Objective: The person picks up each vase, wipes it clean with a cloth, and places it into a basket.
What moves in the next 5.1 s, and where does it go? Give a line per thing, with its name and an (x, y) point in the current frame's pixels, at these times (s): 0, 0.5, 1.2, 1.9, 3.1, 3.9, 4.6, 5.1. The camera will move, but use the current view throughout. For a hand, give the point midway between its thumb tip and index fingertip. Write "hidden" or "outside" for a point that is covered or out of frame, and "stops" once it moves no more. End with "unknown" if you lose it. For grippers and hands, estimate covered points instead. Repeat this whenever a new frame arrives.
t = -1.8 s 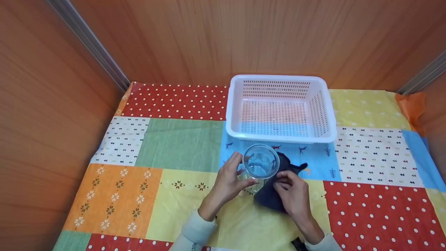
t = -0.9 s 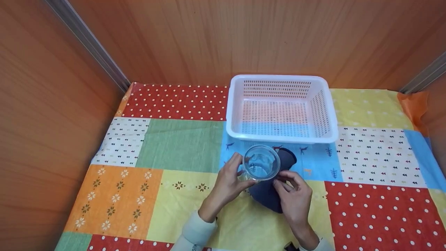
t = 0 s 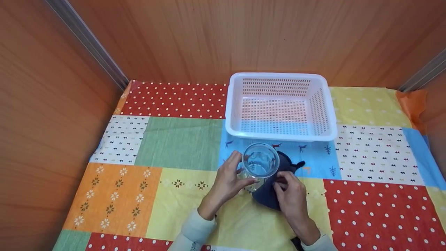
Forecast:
right hand: (272, 180) (272, 184) (272, 184) (269, 174) (268, 179) (263, 178) (267, 174) (267, 171)

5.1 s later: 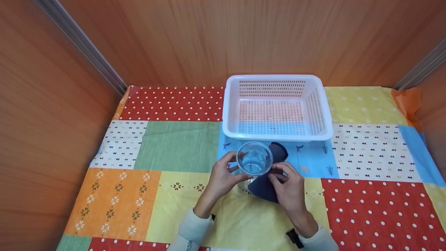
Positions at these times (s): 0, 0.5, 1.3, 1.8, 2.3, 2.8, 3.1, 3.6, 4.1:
dark navy cloth: (270, 177) (269, 178) (273, 182) (273, 183) (269, 181) (270, 181) (272, 183) (276, 185) (276, 185)
right hand: (265, 172) (265, 172) (267, 180) (267, 181) (265, 175) (266, 177) (267, 180) (268, 184) (268, 185)

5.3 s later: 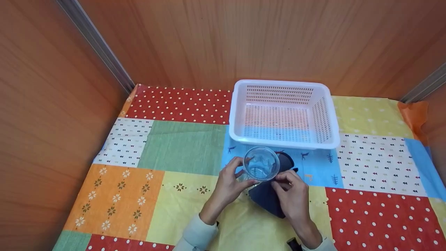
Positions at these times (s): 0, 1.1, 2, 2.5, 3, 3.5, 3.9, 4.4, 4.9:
dark navy cloth: (272, 187) (277, 191) (280, 192) (273, 188) (272, 187) (277, 191) (280, 192) (280, 192) (277, 190)
right hand: (269, 181) (271, 189) (271, 189) (269, 181) (269, 181) (271, 189) (272, 192) (271, 191) (270, 186)

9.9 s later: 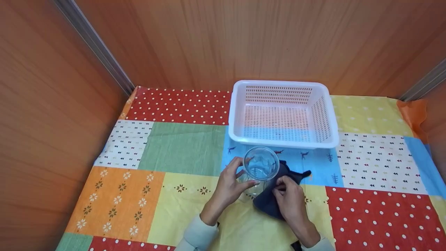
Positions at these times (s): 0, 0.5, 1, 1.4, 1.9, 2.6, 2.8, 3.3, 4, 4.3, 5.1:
right hand: (271, 188) (272, 190) (271, 185) (270, 178) (270, 179) (272, 189) (272, 189) (271, 185) (270, 181) (271, 187) (272, 190)

